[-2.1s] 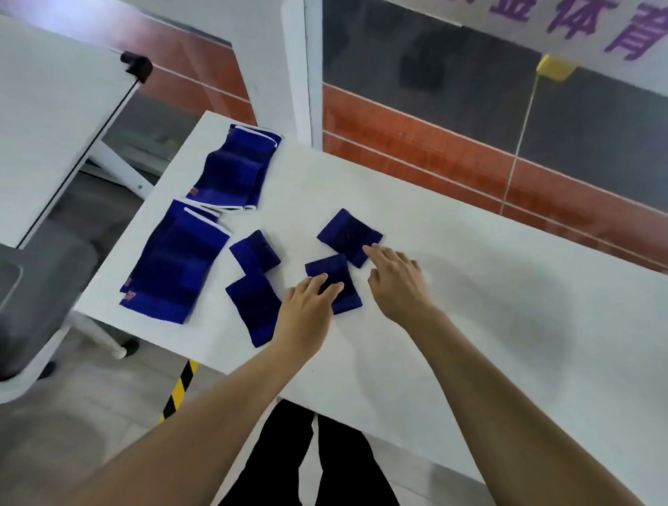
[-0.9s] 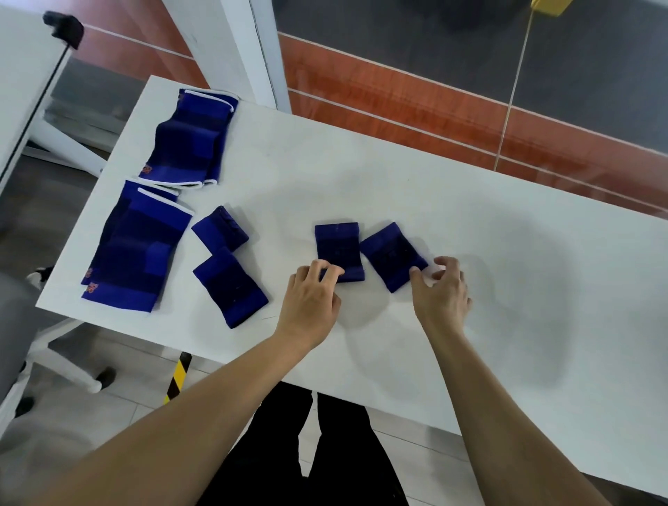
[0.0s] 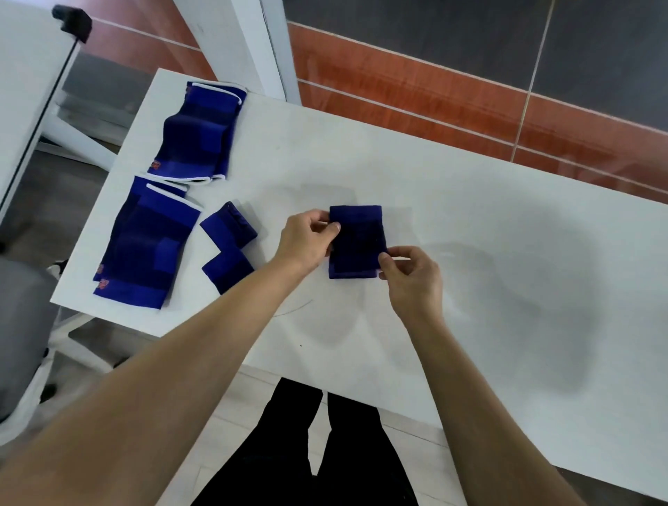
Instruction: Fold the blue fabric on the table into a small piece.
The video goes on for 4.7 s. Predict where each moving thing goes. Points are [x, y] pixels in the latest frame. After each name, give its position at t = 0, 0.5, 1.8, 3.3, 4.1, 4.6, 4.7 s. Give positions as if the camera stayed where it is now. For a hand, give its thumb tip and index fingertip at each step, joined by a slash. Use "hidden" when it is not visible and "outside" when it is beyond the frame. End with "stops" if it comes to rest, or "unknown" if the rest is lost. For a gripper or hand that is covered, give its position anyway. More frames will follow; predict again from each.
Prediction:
small blue fabric band: [357, 240] [352, 248] [351, 252] [354, 258] [399, 227] [439, 199] [440, 197]
small blue fabric band: [354, 273] hidden [350, 258] [354, 261] [399, 228] [439, 201] [440, 198]
left hand: [335, 225]/[337, 224] [332, 232]/[328, 233] [336, 291]/[338, 265] [339, 251]/[332, 244] [384, 222]/[386, 196] [427, 192]/[429, 167] [427, 194]/[427, 164]
right hand: [385, 251]/[386, 254] [375, 263]/[378, 265] [373, 263]/[377, 267] [371, 259]/[370, 243] [416, 235]/[411, 211] [456, 205]/[454, 185] [457, 203]/[456, 182]

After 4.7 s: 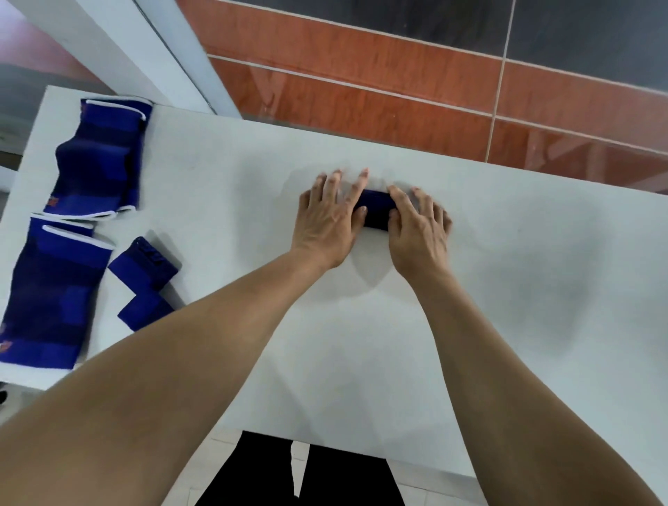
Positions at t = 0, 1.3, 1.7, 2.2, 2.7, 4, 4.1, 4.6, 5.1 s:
small blue fabric band: [145, 311] [197, 302] [247, 278] [258, 269] [267, 254] hidden hidden [267, 286] [268, 292]
small blue fabric band: [143, 265] [143, 265] [151, 261] [188, 287] [234, 285] [275, 269] [274, 269] [268, 281] [269, 286]
left hand: [360, 206]/[359, 172] [197, 350]/[208, 317] [143, 286]/[158, 246] [169, 275]/[182, 279] [203, 265]/[216, 251] [249, 230]/[251, 223] [242, 255]/[251, 244] [243, 315]/[256, 295] [240, 320]/[252, 300]
right hand: [397, 212]/[395, 188] [238, 335]/[226, 311] [279, 325]/[266, 290] [254, 288]/[258, 266] [267, 296]/[268, 289] [299, 291]/[306, 293] [299, 292]/[305, 297] [290, 303]/[291, 300] [282, 319]/[279, 304]

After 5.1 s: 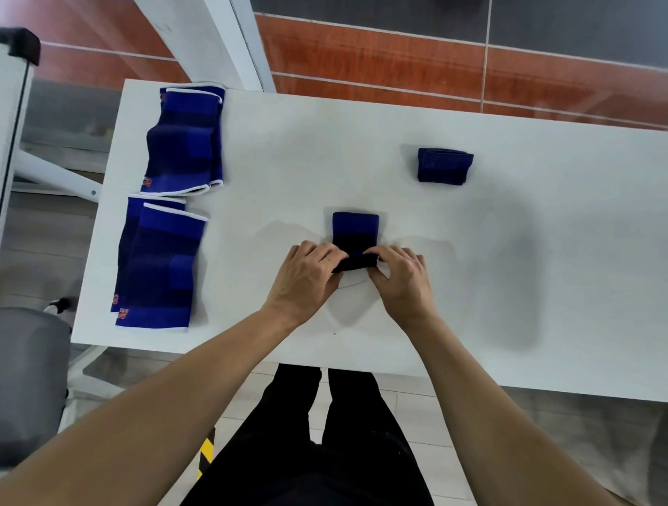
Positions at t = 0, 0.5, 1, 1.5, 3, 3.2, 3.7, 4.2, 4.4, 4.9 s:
small blue fabric band: [355, 244] [355, 241] [353, 236] [357, 228] [390, 160] stops
small blue fabric band: [355, 239] [355, 238] [353, 235] [357, 227] [390, 160] stops
blue sleeve with white trim: [162, 267] [162, 267] [162, 267] [162, 267] [162, 267] [162, 267] [167, 262] [185, 270] [221, 268] [314, 234]
blue sleeve with white trim: [128, 242] [128, 242] [128, 242] [128, 242] [128, 242] [128, 242] [128, 242] [141, 249] [160, 255] [190, 260]
left hand: [334, 270]/[342, 252] [343, 231]/[333, 225] [331, 231]/[329, 218] [331, 228]/[341, 201] [312, 234]/[313, 208] [256, 256]/[257, 236] [152, 302]/[145, 277] [149, 310]/[144, 278] [149, 314]/[148, 283] [196, 323]/[193, 297]
right hand: [371, 266]/[366, 254] [374, 240]/[376, 243] [371, 233]/[380, 228] [374, 231]/[372, 229] [368, 206]/[361, 177] [324, 218]/[314, 191] [212, 283]/[195, 265] [219, 338]/[220, 302] [245, 334]/[251, 296] [323, 300]/[325, 265]

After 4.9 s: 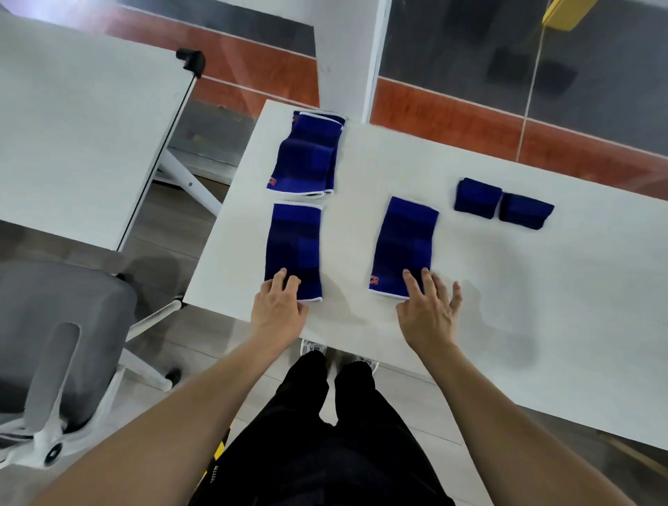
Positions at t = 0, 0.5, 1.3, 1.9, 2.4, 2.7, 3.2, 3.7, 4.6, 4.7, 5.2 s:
blue sleeve with white trim: [404, 247] [409, 248] [406, 243] [411, 238] [411, 238] hidden hidden hidden [394, 259] [394, 259] [398, 251]
blue sleeve with white trim: [293, 250] [325, 252] [333, 248] [359, 246] [413, 244] [416, 239] [415, 241] [418, 238] [394, 254] stops
left hand: [297, 303]/[294, 282] [325, 304]/[327, 280] [307, 285]/[301, 266] [334, 258]/[340, 268] [380, 204]/[386, 187] [395, 192]/[402, 186] [391, 195]/[395, 191] [397, 227]/[400, 216] [367, 296]/[373, 282] [368, 289]/[372, 275] [381, 233]/[362, 250]
right hand: [405, 306]/[410, 275] [390, 300]/[398, 283] [399, 287]/[403, 270] [379, 272]/[376, 271] [441, 282]/[436, 286] [439, 282]/[428, 301] [442, 279]/[427, 299] [441, 269]/[454, 275] [409, 294]/[406, 285] [410, 286]/[407, 283] [421, 253]/[418, 266]

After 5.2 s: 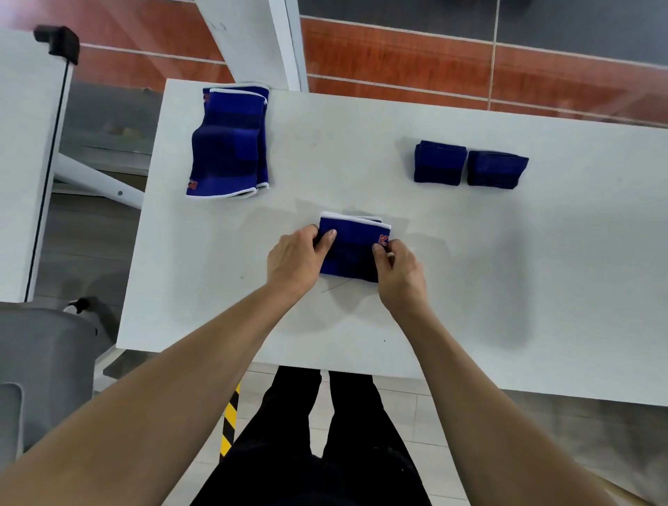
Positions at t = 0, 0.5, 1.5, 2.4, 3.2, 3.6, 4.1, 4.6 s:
blue sleeve with white trim: [353, 248] [349, 248] [360, 188] [365, 181] stops
blue sleeve with white trim: [353, 246] [349, 246] [361, 188] [365, 181] stops
blue sleeve with white trim: [227, 143] [227, 143] [227, 143] [282, 240] [242, 253] [247, 250] [252, 254] [247, 246]
blue sleeve with white trim: [262, 150] [262, 150] [262, 150] [284, 234] [317, 280] [371, 333] [345, 285] [348, 287]
left hand: [330, 229]/[312, 252] [327, 237]/[314, 226] [329, 191]/[332, 149] [270, 309]/[272, 285] [238, 325]/[239, 292] [227, 330]/[229, 298] [208, 318]/[200, 284] [225, 309]/[239, 297]
right hand: [381, 244]/[380, 260] [376, 232]/[386, 250] [362, 226]/[376, 191] [329, 291]/[309, 251] [337, 337]/[334, 323] [336, 338]/[334, 322] [333, 299]/[345, 264] [252, 314]/[256, 305]

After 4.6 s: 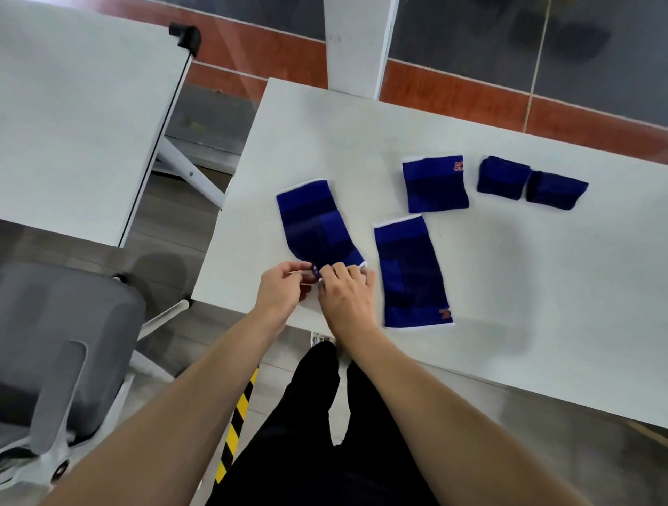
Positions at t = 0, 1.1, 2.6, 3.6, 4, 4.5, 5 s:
blue sleeve with white trim: [317, 227] [426, 267] [423, 268] [404, 265] [401, 267] [399, 266] [406, 269]
blue sleeve with white trim: [412, 272] hidden [415, 274] [398, 270] [395, 272] [395, 269] [402, 273]
left hand: [297, 277]/[309, 269] [397, 219]/[398, 217] [392, 336]/[403, 287] [377, 259]/[381, 261] [378, 245]/[366, 271] [371, 246]/[357, 262] [378, 274]/[372, 272]
right hand: [322, 284]/[325, 278] [454, 314]/[452, 320] [445, 305]/[447, 304] [435, 274]/[433, 291] [427, 264]/[428, 283] [433, 261]/[432, 277] [438, 263]/[431, 262]

